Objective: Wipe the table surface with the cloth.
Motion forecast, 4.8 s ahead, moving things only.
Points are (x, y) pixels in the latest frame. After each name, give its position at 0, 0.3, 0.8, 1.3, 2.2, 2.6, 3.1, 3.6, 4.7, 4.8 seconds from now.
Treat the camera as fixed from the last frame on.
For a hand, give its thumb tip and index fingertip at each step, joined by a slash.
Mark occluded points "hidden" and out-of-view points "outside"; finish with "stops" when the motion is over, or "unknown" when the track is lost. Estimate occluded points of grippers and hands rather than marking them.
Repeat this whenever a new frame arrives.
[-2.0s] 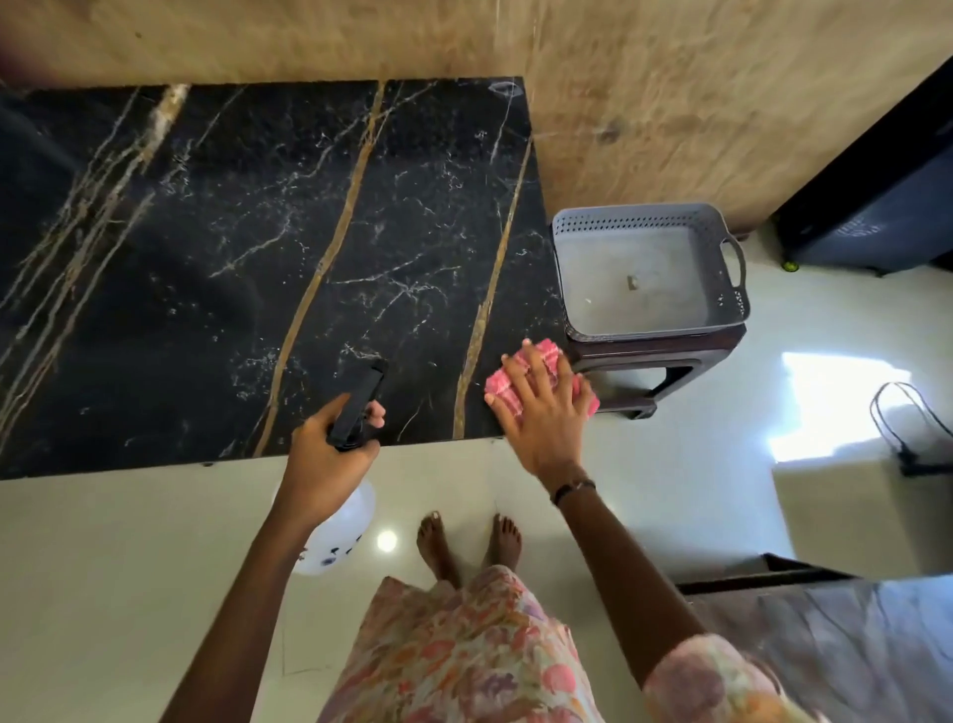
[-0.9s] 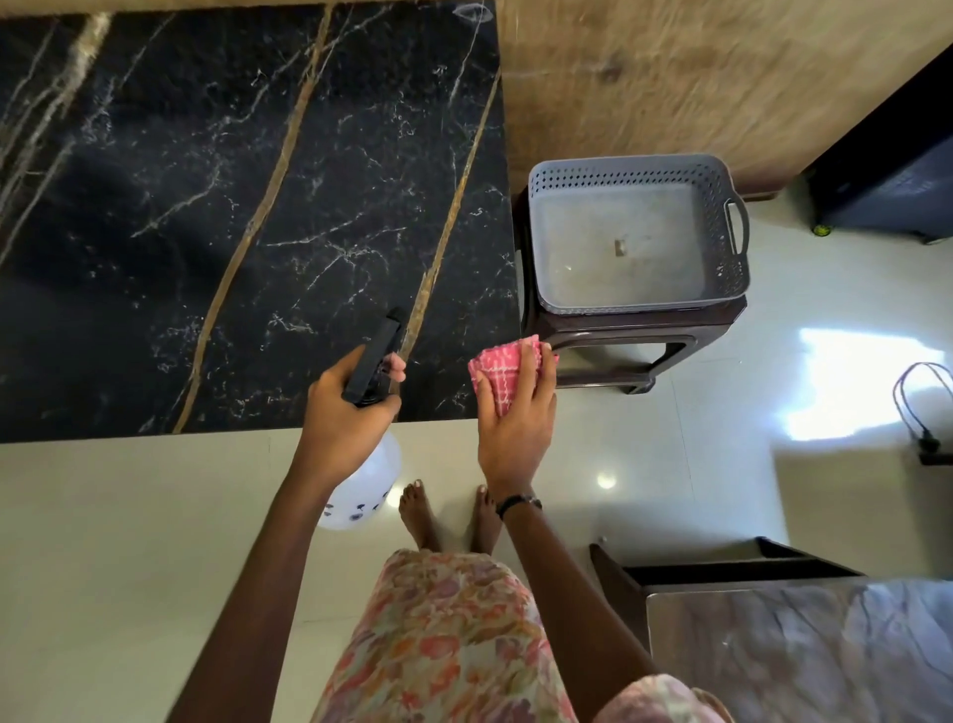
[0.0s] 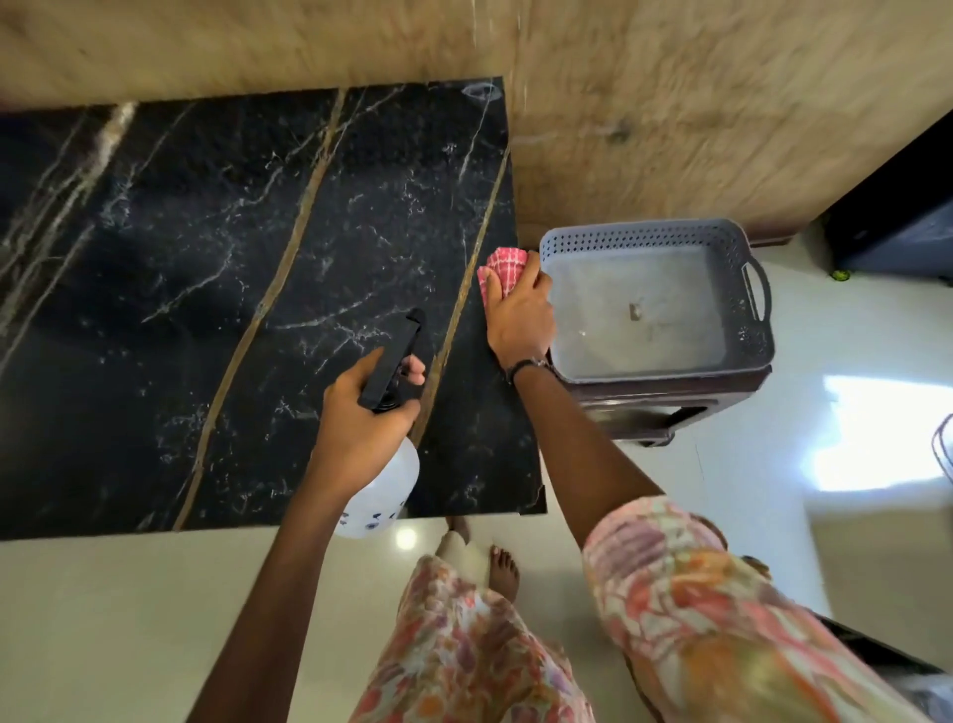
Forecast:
white spray bottle with black trigger: (380, 452) (364, 323) (353, 184) (323, 171) (240, 204) (84, 228) outside outside outside outside
pink checked cloth: (506, 274) (507, 290) (498, 124) (480, 79) (341, 95) (216, 108) (107, 139) outside outside outside
left hand: (414, 397)/(428, 366) (392, 280)/(407, 248) (386, 147)/(397, 122) (356, 144)/(367, 111) (269, 165)/(273, 137) (118, 193)/(118, 161) outside outside outside outside
right hand: (491, 270)/(537, 256) (477, 295)/(524, 265) (467, 129)/(504, 105) (454, 76)/(472, 73) (304, 116)/(318, 99) (176, 129)/(193, 112) (83, 164)/(86, 144) outside outside outside

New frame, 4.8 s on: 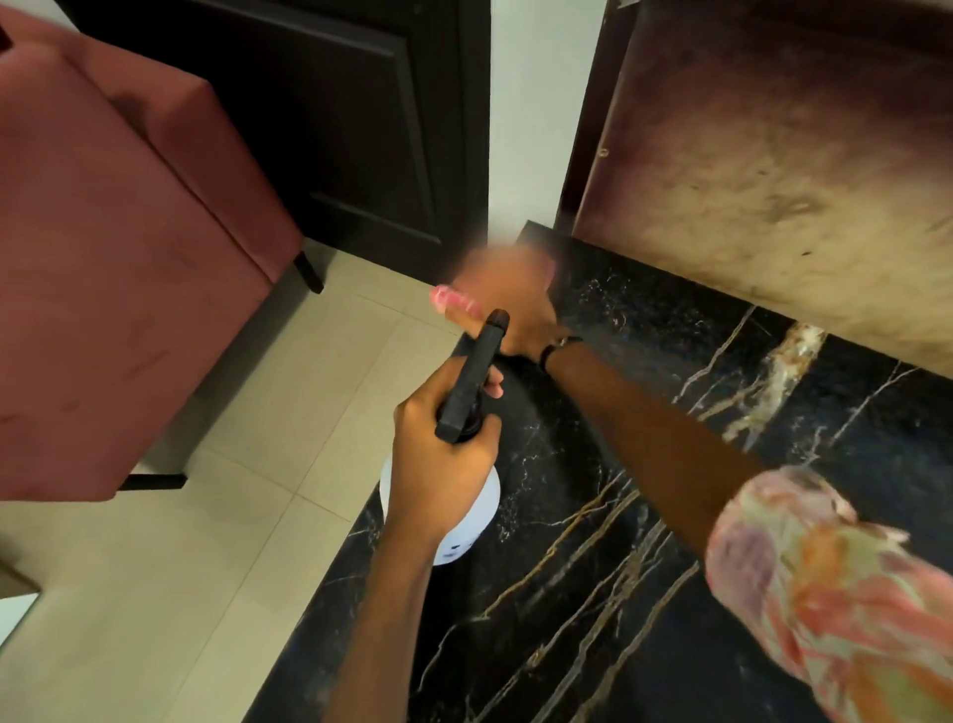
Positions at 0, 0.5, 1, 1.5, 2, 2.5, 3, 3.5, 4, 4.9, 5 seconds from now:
white spray bottle with black trigger: (450, 474) (341, 632) outside outside outside outside outside outside outside outside outside
pink checked cloth: (491, 285) (546, 287) (401, 571) (348, 608) outside (248, 718) outside outside outside outside (911, 720)
left hand: (491, 413)/(505, 380) (392, 547)/(410, 503) outside outside outside outside outside outside outside outside outside
right hand: (454, 304)/(464, 298) (510, 313)/(509, 276) (372, 630)/(342, 580) (298, 676)/(294, 603) outside outside outside outside outside outside outside/(813, 627)

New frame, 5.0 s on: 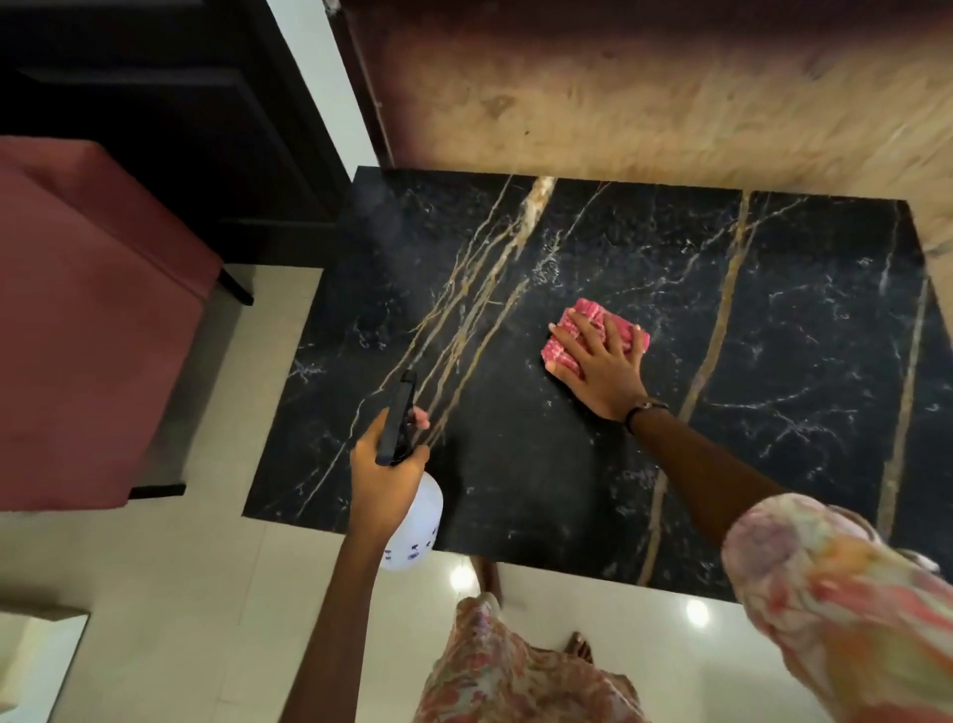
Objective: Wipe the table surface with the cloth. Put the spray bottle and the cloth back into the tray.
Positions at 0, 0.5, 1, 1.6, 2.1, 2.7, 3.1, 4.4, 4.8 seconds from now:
white spray bottle with black trigger: (401, 492) (300, 464) (321, 451) (321, 461) (320, 471) (324, 452) (588, 454) outside outside
pink checked cloth: (593, 341) (375, 448) (525, 406) (424, 472) stops
left hand: (425, 438)/(422, 414) (329, 414)/(329, 393) (342, 408)/(339, 381) (340, 424)/(319, 404) (312, 474)/(291, 445) (305, 451)/(329, 436) (571, 458)/(564, 407) outside outside
right hand: (554, 364)/(554, 327) (359, 508)/(337, 472) (479, 424)/(494, 395) (409, 494)/(422, 435) (295, 517)/(332, 440) (305, 475)/(320, 421) (575, 464)/(580, 413) outside outside

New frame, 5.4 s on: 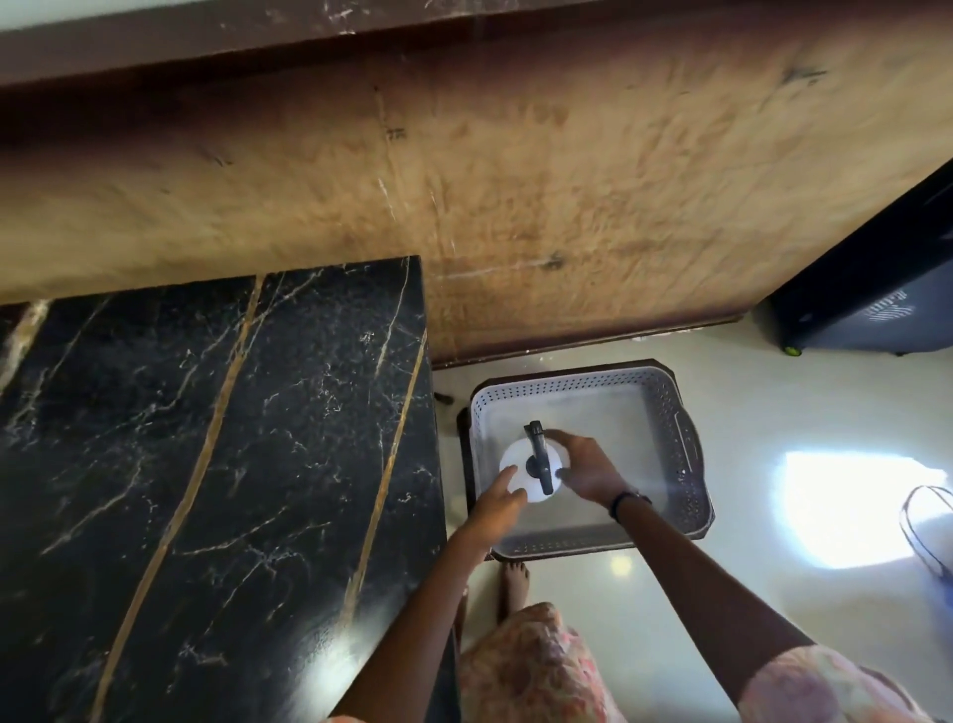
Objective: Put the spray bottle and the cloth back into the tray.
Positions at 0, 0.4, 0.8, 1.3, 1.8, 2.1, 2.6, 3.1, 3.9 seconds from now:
pink checked cloth: outside outside outside outside outside outside (68, 590) (519, 522) (604, 461)
left hand: (523, 488)/(520, 464) (407, 477)/(433, 461) (9, 641)/(44, 616) outside outside outside outside (477, 538)/(480, 526) (582, 521)/(590, 522)
right hand: (562, 471)/(544, 437) (511, 448)/(488, 424) (80, 584)/(69, 572) outside outside outside (13, 623)/(42, 590) (523, 541)/(534, 510) (629, 471)/(633, 457)

